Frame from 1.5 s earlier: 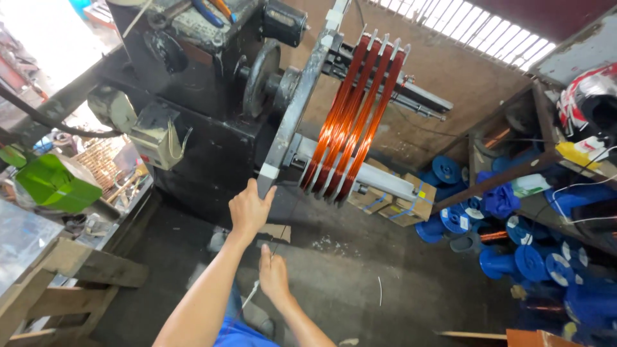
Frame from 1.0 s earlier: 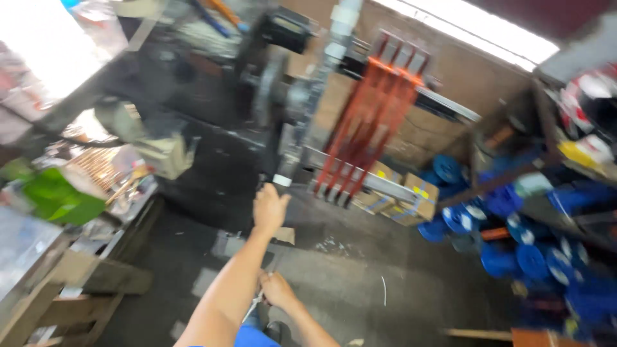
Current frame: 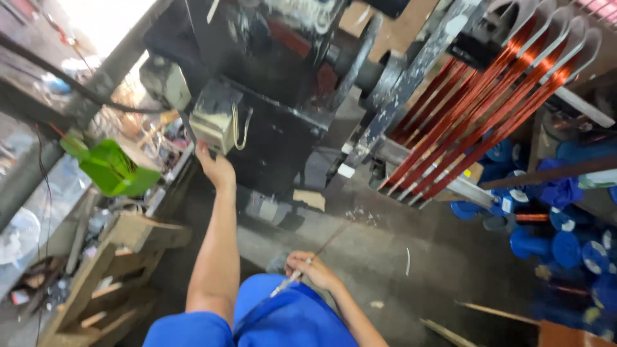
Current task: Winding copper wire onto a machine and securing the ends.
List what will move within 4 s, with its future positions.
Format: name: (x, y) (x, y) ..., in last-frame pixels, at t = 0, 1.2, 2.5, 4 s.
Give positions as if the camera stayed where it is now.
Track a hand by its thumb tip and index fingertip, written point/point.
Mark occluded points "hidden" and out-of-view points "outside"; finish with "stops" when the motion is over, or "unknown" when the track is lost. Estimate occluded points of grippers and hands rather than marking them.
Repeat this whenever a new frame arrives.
winding form with copper coils: (477, 116) (467, 108) (484, 97) (452, 130)
left hand: (218, 162)/(200, 140) (457, 98)/(436, 103) (423, 146)/(418, 149) (139, 170)/(129, 167)
right hand: (288, 262)/(289, 273) (337, 281)/(334, 282) (436, 115)/(444, 121) (446, 129)/(442, 148)

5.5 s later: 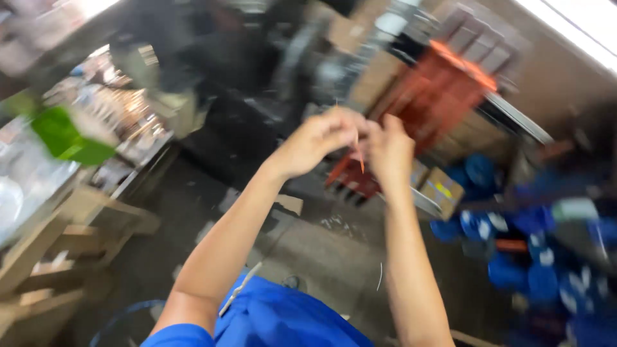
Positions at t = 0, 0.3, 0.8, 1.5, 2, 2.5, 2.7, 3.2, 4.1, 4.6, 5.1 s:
short copper tie wire: (359, 149) (404, 128) (405, 126) (395, 140) (387, 135) (387, 134) (388, 133) (389, 130) (377, 123) (375, 121) (392, 133)
left hand: (353, 136)/(354, 140) (399, 120)/(399, 121) (398, 125)/(392, 129) (381, 114)/(389, 116) (380, 123)/(391, 122) (382, 128)/(387, 121) (380, 128)/(387, 120) (380, 120)/(388, 128) (383, 132)/(384, 128) (389, 125)/(381, 128) (390, 135)/(391, 130)
right hand: (362, 127)/(370, 130) (374, 127)/(371, 129) (407, 142)/(410, 131) (388, 161)/(390, 150) (396, 139)/(390, 136) (399, 134)/(393, 138) (398, 134)/(392, 139) (398, 133)/(393, 137) (381, 119)/(390, 125) (377, 110)/(374, 106) (416, 122)/(411, 109)

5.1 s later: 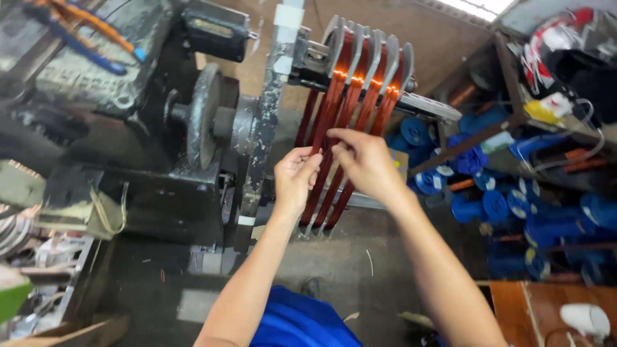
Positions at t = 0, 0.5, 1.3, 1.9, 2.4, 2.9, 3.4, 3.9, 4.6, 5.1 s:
short copper tie wire: (321, 152) (315, 155) (307, 162) (310, 159) (307, 166) (316, 161) (315, 156) (311, 164) stops
left hand: (319, 155)/(319, 149) (316, 159)/(317, 154) (315, 164)/(312, 162) (310, 164)/(315, 162) (313, 171)/(315, 166) (312, 165)/(313, 154) (314, 160)/(320, 159) (299, 168)/(300, 156) outside outside
right hand: (336, 144)/(327, 132) (324, 155)/(327, 142) (312, 153)/(317, 155) (318, 155)/(316, 156) (308, 152)/(322, 160) (338, 171)/(336, 163) (335, 171)/(332, 167) (330, 174)/(332, 165) (323, 212)/(321, 206) (329, 210)/(330, 211)

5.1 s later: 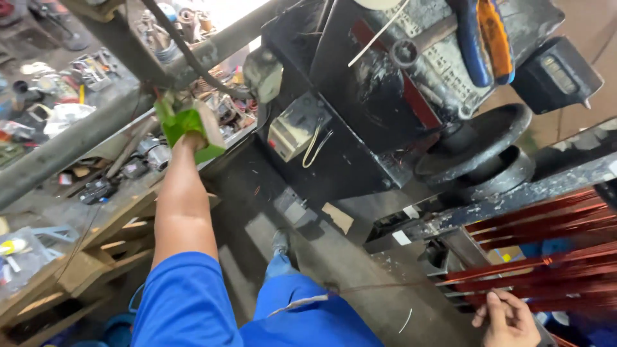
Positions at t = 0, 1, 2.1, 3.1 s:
short copper tie wire: hidden (188, 139) hidden (566, 303)
left hand: (177, 125)/(189, 121) (192, 149)/(186, 154) (564, 327)/(581, 294) (548, 304)/(575, 280)
right hand: (494, 291)/(493, 292) (500, 296)/(501, 295) (573, 325)/(573, 312) (565, 311)/(569, 303)

